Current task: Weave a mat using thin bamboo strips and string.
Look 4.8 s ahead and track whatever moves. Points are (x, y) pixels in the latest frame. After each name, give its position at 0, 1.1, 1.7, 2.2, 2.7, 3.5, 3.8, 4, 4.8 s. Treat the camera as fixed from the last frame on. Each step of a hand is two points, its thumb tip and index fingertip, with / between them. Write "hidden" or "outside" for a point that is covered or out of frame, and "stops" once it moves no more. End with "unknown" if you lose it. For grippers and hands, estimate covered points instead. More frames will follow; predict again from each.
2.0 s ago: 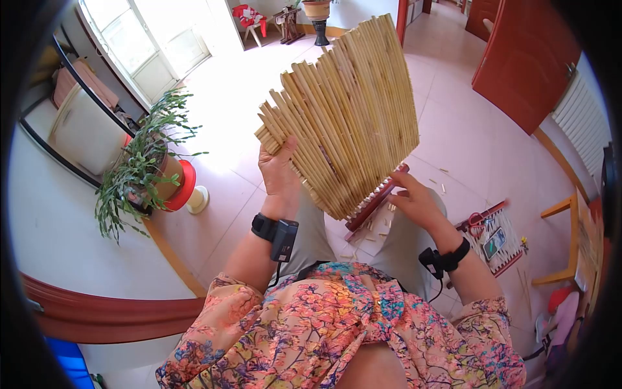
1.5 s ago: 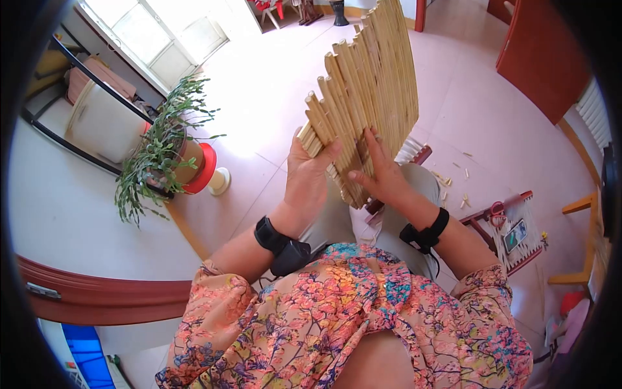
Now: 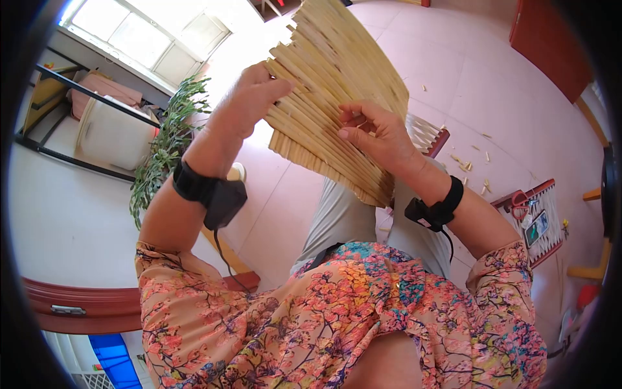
bamboo strip mat: (335, 102) (347, 103) (357, 104) (364, 126) (340, 118) (328, 108) (325, 102) stops
left hand: (294, 80)/(301, 74) (318, 76)/(320, 71) (331, 73)/(329, 68) (309, 74)/(316, 73) (269, 71)/(276, 69) (291, 78)/(296, 81) (289, 77)/(295, 79) (290, 82)/(296, 83) (281, 80)/(291, 79)
right hand: (342, 132)/(341, 109) (331, 92)/(335, 88) (344, 90)/(348, 86) (554, 231)/(552, 217) unknown

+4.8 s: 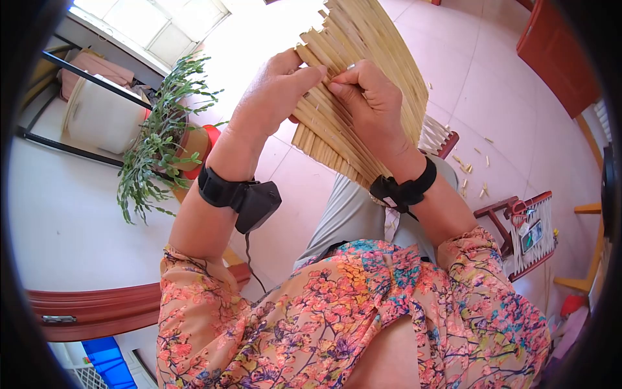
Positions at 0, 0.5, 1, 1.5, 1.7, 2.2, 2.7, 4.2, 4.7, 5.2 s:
bamboo strip mat: (362, 93) (365, 102) (361, 102) (360, 100) (361, 102) (361, 104) (357, 105) (361, 113) (352, 107) (341, 104)
left hand: (321, 66)/(324, 67) (333, 83)/(331, 81) (320, 83)/(320, 83) (319, 89)/(320, 85) (324, 85)/(323, 85) (324, 85)/(320, 90) (318, 82)/(317, 87) (328, 83)/(330, 77) (316, 86)/(319, 81) (304, 81)/(309, 83)
right hand: (333, 89)/(338, 88) (340, 104)/(348, 105) (334, 108)/(339, 106) (328, 107)/(334, 106) (335, 103)/(343, 101) (335, 100)/(344, 99) (330, 102)/(336, 99) (352, 101)/(357, 98) (326, 106)/(330, 98) (311, 97)/(318, 93)

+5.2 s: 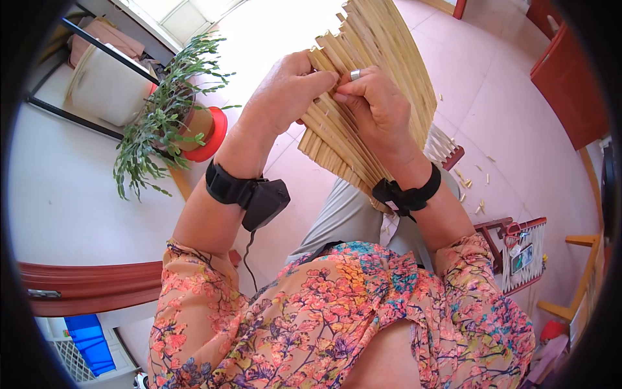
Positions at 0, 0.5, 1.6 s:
left hand: (332, 72)/(336, 75) (347, 66)/(346, 71) (329, 78)/(327, 89)
right hand: (337, 90)/(346, 87) (353, 84)/(358, 82) (333, 100)/(341, 98)

